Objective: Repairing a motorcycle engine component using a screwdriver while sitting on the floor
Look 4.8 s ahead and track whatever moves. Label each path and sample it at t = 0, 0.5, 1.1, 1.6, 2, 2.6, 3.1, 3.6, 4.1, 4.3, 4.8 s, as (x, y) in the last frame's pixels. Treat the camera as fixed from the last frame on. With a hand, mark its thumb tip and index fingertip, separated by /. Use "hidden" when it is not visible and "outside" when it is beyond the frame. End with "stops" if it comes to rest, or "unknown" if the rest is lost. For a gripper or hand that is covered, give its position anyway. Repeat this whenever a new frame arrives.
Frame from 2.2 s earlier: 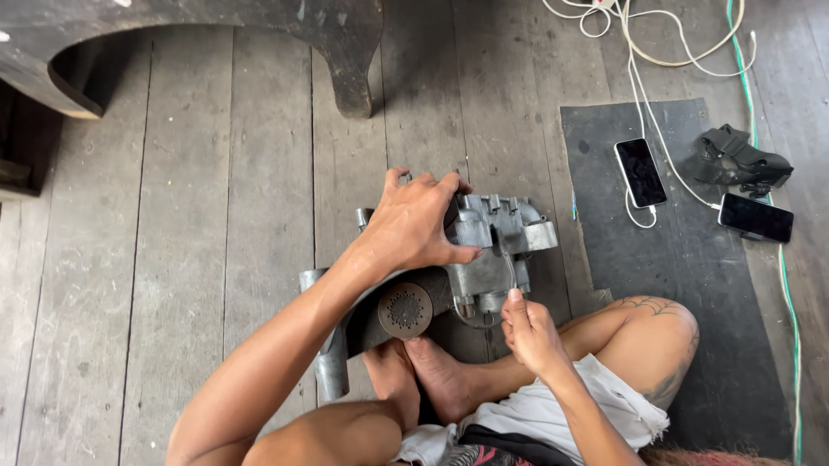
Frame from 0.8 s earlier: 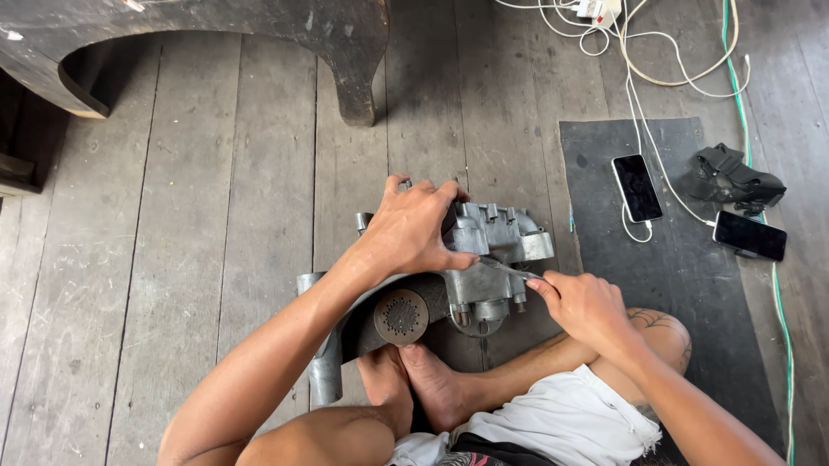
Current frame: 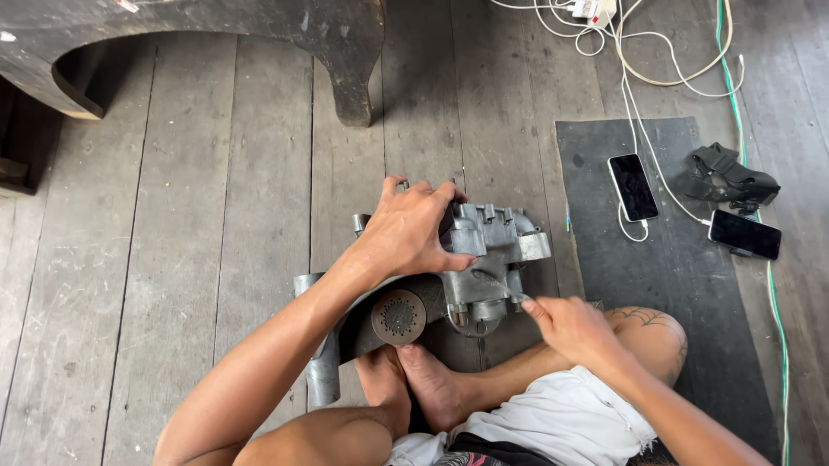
toothbrush-like hand tool: (505, 289) (504, 319) (493, 341) (530, 299) (519, 300) (524, 302) (538, 281) (539, 258) (529, 256) (514, 264) (508, 267)
right hand: (519, 317)/(543, 348) (518, 330)/(548, 354) (515, 354)/(544, 374) (530, 330)/(547, 359) (526, 316)/(531, 350) (532, 323)/(540, 357) (540, 305)/(530, 338) (540, 279)/(532, 305) (533, 280)/(529, 313) (522, 281)/(519, 318) (517, 285)/(516, 323)

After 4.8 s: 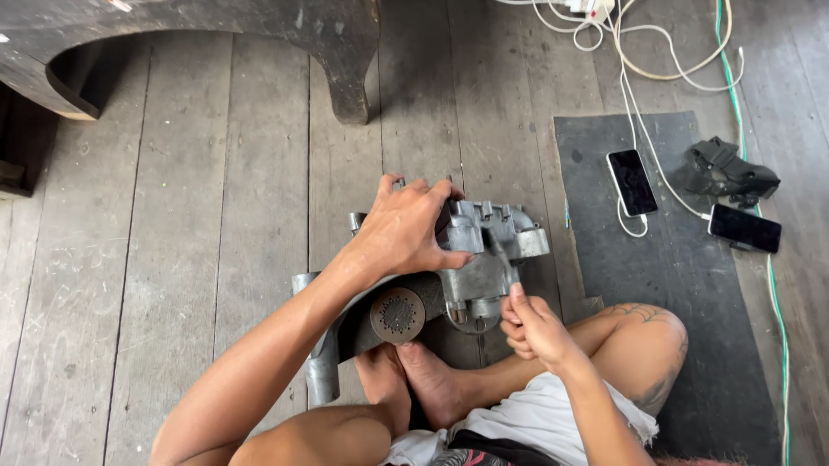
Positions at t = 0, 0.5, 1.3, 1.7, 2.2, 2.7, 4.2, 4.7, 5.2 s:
toothbrush-like hand tool: (506, 264) (531, 258) (536, 265) (527, 268) (517, 289) (522, 283) (523, 265) (528, 261) (526, 251)
right hand: (515, 282)/(515, 320) (538, 275)/(533, 310) (536, 289)/(544, 320) (531, 293)/(543, 326) (528, 308)/(548, 338) (525, 305)/(523, 337) (527, 289)/(521, 324) (529, 285)/(523, 319) (528, 278)/(519, 313)

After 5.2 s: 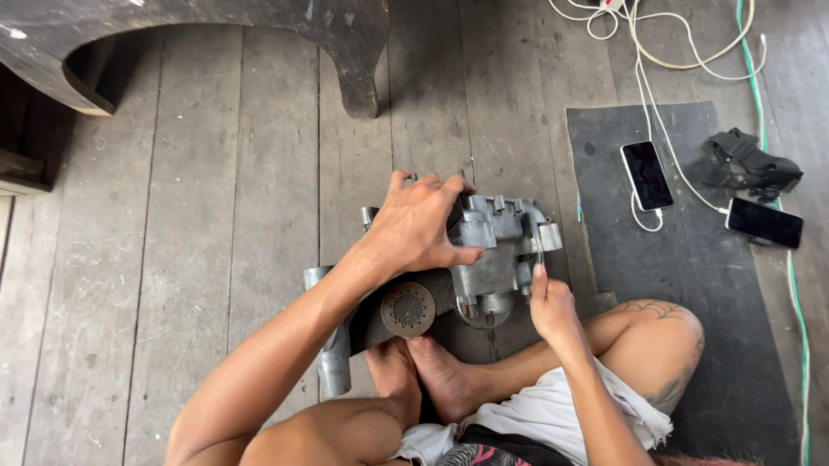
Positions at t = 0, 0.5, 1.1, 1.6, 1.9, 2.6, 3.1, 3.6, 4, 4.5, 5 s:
toothbrush-like hand tool: (539, 247) (537, 270) (531, 299) (529, 286) (529, 282) (537, 298) (520, 317) (524, 317) stops
right hand: (540, 274)/(531, 309) (539, 291)/(540, 330) (533, 321)/(544, 353) (532, 304)/(537, 339) (534, 300)/(543, 332) (537, 316)/(531, 351) (517, 332)/(512, 367) (524, 331)/(524, 368) (524, 334)/(527, 371) (526, 328)/(529, 366) (527, 337)/(530, 373)

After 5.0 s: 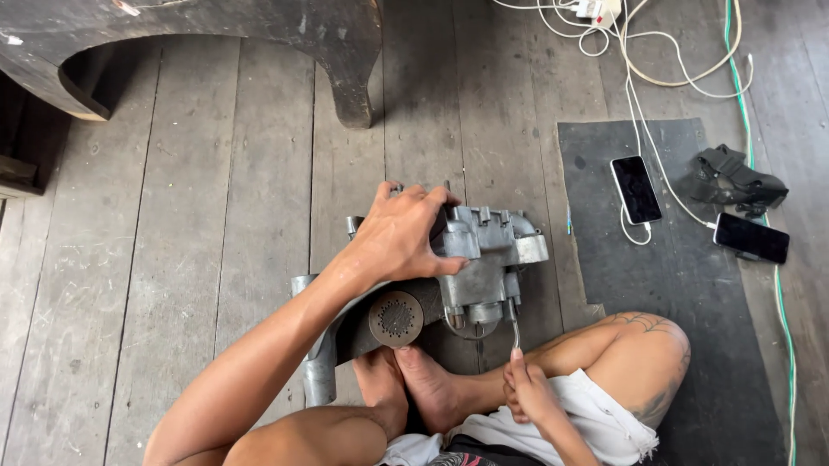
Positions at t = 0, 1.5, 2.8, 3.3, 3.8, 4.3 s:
toothbrush-like hand tool: (516, 329) (513, 292) (514, 295) (513, 304) (513, 314) (510, 319)
right hand: (515, 347)/(517, 384) (512, 314)/(509, 351) (511, 317)/(509, 355) (509, 325)/(504, 361) (510, 332)/(511, 375) (509, 338)/(508, 382)

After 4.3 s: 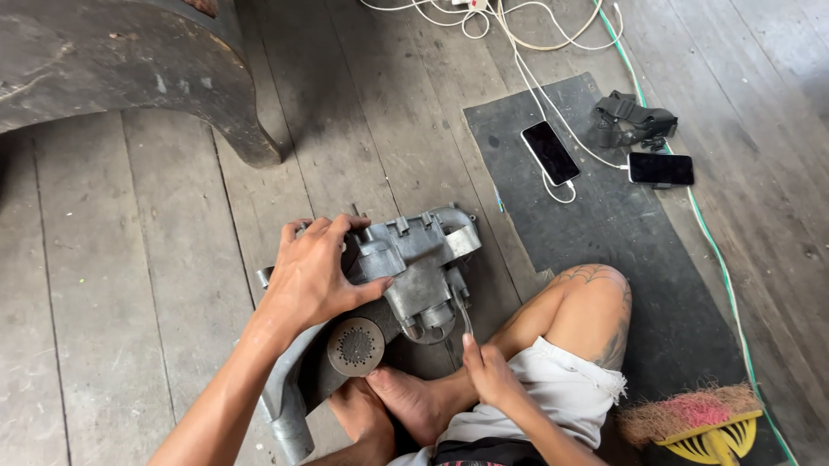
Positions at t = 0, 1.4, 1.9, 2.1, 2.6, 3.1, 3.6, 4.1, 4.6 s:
gray metal engine casing: (390, 299) (378, 306) stops
toothbrush-like hand tool: (464, 315) (474, 323) (480, 288) (484, 273) (479, 277) (471, 278) (474, 296) (494, 293) (501, 273)
right hand: (467, 333)/(478, 376) (480, 342)/(486, 384) (487, 307)/(504, 336) (492, 281)/(509, 294) (487, 286)/(506, 311) (480, 292)/(497, 319) (486, 308)/(499, 334) (503, 311)/(502, 335) (519, 283)/(523, 287)

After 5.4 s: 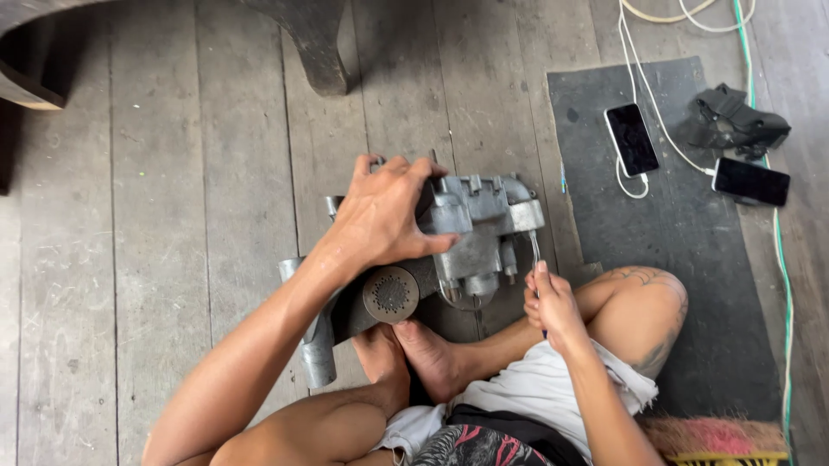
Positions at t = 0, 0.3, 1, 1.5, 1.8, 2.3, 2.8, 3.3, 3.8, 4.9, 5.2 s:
toothbrush-like hand tool: (536, 251) (536, 256) (513, 304) (517, 272) (521, 261) (523, 264) (513, 264) (520, 271) (522, 288) (516, 286) (509, 287)
right hand: (541, 262)/(530, 288) (541, 270)/(533, 300) (521, 320)/(518, 350) (526, 287)/(526, 319) (529, 279)/(522, 288) (535, 284)/(527, 302) (532, 277)/(536, 295) (531, 282)/(553, 298) (537, 297)/(565, 314) (527, 294)/(561, 311) (524, 291)/(558, 310)

